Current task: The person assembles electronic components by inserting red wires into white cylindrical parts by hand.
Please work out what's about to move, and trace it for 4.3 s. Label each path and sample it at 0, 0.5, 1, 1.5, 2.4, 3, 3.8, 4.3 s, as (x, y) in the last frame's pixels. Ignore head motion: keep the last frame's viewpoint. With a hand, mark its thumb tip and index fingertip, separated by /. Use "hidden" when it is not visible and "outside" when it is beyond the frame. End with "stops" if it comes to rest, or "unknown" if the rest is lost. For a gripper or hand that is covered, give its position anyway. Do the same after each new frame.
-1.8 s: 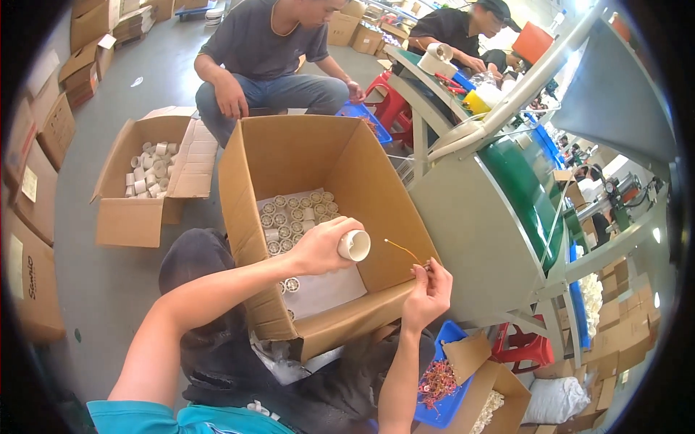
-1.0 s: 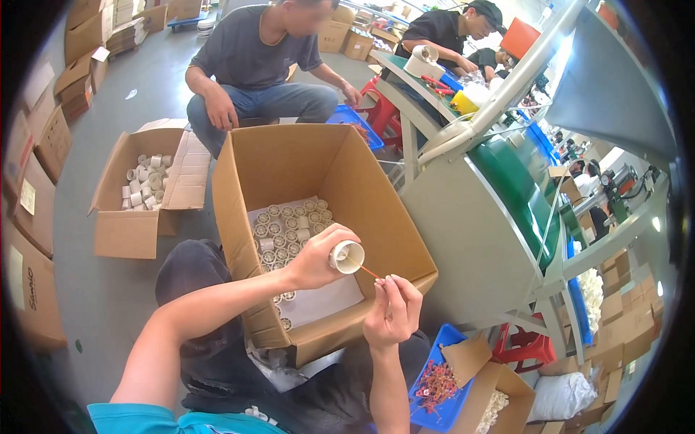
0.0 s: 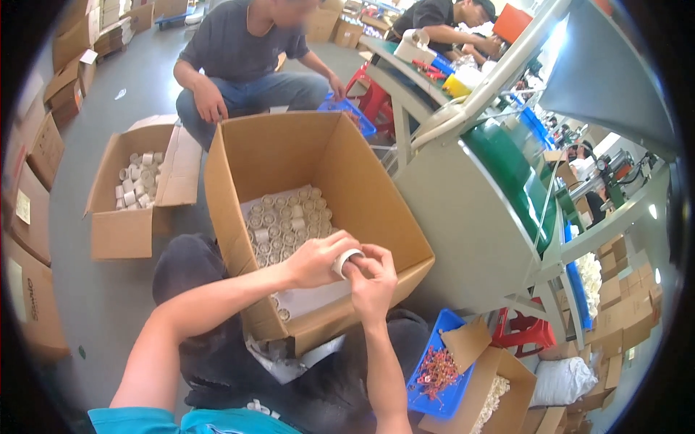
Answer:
white cylindrical socket: (346, 263) (350, 266) (353, 265) (353, 265) (260, 162) (458, 127) (499, 125) (499, 125)
left hand: (350, 273)/(359, 250) (355, 277)/(363, 255) (359, 275)/(365, 252) (356, 274)/(365, 252) (276, 183)/(259, 153) (461, 153)/(459, 114) (455, 216)/(471, 209) (317, 266)/(324, 253)
right hand: (348, 265)/(351, 255) (353, 267)/(355, 258) (357, 267)/(358, 260) (352, 265)/(353, 256) (389, 262)/(395, 247) (334, 267)/(340, 251) (417, 281)/(424, 269) (409, 278)/(417, 267)

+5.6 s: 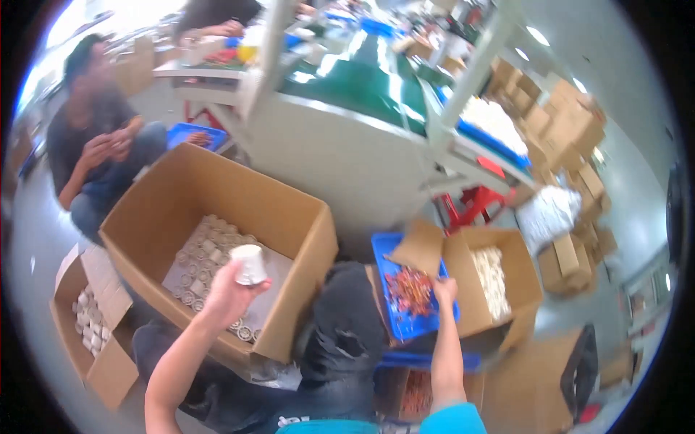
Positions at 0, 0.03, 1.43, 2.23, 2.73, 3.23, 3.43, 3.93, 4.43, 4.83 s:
white cylindrical socket: (249, 264) (253, 265) (232, 267) (219, 260) (224, 266) (237, 274) (249, 278) (248, 283) stops
red wire with metal terminal: hidden hidden (258, 261) (265, 247) (251, 273) (246, 277) hidden hidden hidden hidden
left hand: (239, 260)/(254, 255) (251, 264)/(258, 256) (249, 278)/(245, 263) (240, 270)/(223, 246) (236, 271)/(224, 244) (246, 277)/(237, 254) (257, 281)/(251, 264) (261, 284)/(254, 270) (264, 295)/(257, 274) (261, 289)/(255, 271)
right hand: (431, 280)/(437, 285) (434, 280)/(440, 287) (266, 259)/(260, 251) (289, 253)/(287, 244) (267, 275)/(264, 266) (254, 281)/(249, 269) (249, 283)/(245, 271) stops

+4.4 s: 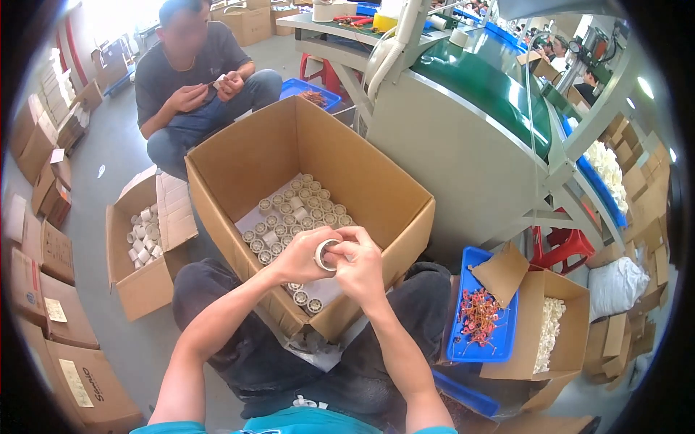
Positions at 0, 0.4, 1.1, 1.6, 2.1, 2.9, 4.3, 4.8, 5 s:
white cylindrical socket: (327, 255) (328, 252) (410, 99) (436, 68) (456, 45) stops
white cylindrical socket: hidden hidden hidden hidden hidden (343, 203) (334, 244) (341, 259) (350, 263)
left hand: (339, 267)/(340, 244) (338, 260)/(338, 241) (422, 128)/(423, 87) (470, 64)/(467, 33) (330, 243)/(335, 237) (330, 188)/(348, 193) (353, 263)/(348, 249) (358, 283)/(358, 245) (360, 288)/(361, 246)
right hand: (330, 254)/(327, 245) (331, 252)/(329, 243) (375, 234)/(382, 219) (391, 242)/(395, 229) (403, 241)/(409, 228) (481, 291)/(490, 283) (552, 318)/(559, 305) (544, 313)/(553, 299) (543, 306)/(550, 294)

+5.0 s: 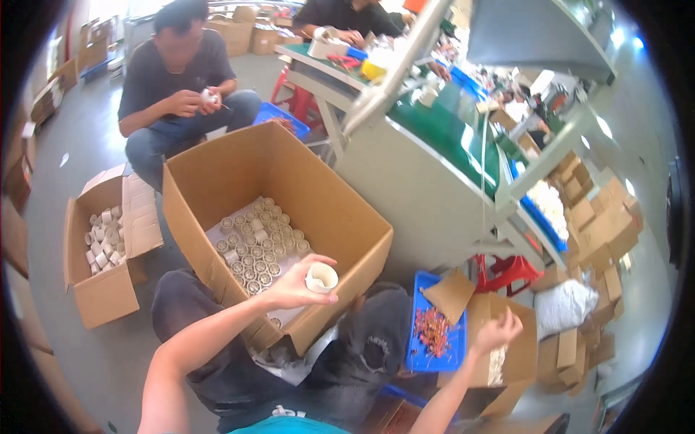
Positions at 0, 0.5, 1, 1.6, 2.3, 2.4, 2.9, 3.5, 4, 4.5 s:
white cylindrical socket: (321, 279) (325, 282) (304, 278) (287, 247) (296, 254) (300, 260) (305, 266) (304, 271) (303, 271) (351, 206)
red wire with metal terminal: (475, 323) (478, 315) (327, 262) (322, 247) (303, 258) hidden hidden hidden hidden hidden
left hand: (333, 300)/(331, 264) (331, 306)/(330, 269) (306, 306)/(310, 284) (293, 263)/(291, 233) (297, 268)/(297, 240) (299, 275)/(303, 248) (303, 281)/(308, 255) (302, 288)/(306, 263) (301, 287)/(305, 263) (340, 224)/(345, 190)
right hand: (490, 315)/(496, 305) (481, 316)/(488, 309) (345, 263)/(342, 252) (343, 253)/(346, 242) (315, 266)/(314, 252) (308, 267)/(308, 253) (303, 272)/(301, 262) (304, 275)/(301, 266) (300, 275)/(297, 265) (347, 247)/(350, 236)

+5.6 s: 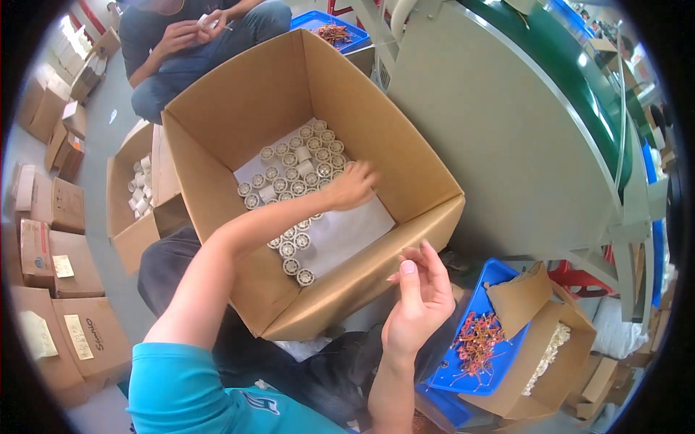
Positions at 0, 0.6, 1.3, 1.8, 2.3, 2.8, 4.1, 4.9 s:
white cylindrical socket: hidden (364, 204) (309, 227) (317, 240) (293, 263) (297, 232) (308, 251) (307, 268)
red wire with metal terminal: hidden hidden hidden (475, 299) (327, 246) (339, 253) hidden hidden
left hand: (364, 197)/(372, 181) (357, 209)/(359, 196) (288, 235)/(323, 219) (322, 284)/(335, 242) (292, 300)/(298, 275) (306, 256)/(296, 214) (315, 271)/(315, 238) (316, 287)/(317, 261)
right hand: (407, 263)/(419, 242) (404, 250)/(415, 231) (491, 356)/(495, 355) (485, 343)/(497, 321) (345, 238)/(341, 226) (372, 258)/(376, 244) (311, 263)/(309, 251) (303, 274)/(299, 261)

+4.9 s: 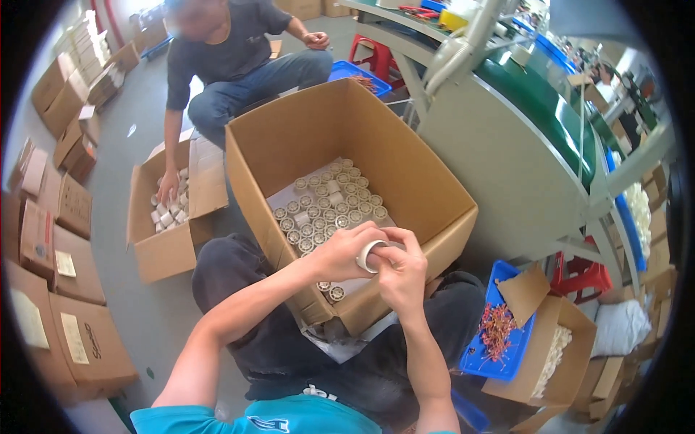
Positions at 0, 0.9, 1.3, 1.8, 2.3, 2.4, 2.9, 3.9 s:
white cylindrical socket: (370, 256) (516, 61) stops
white cylindrical socket: hidden hidden hidden hidden (383, 213) (389, 208) (385, 251) (370, 262)
left hand: (379, 270)/(385, 245) (525, 92)/(518, 54) (542, 86)/(540, 54) (375, 230)/(385, 217) (382, 222)/(381, 207) (388, 213)/(384, 207) (387, 257)/(392, 246) (375, 286)/(375, 259)
right hand: (373, 257)/(371, 246) (408, 245)/(414, 231) (434, 253)/(441, 238) (442, 255)/(446, 243) (441, 241)/(446, 227) (473, 258)/(479, 247) (503, 343)/(506, 342) (398, 236)/(398, 225)

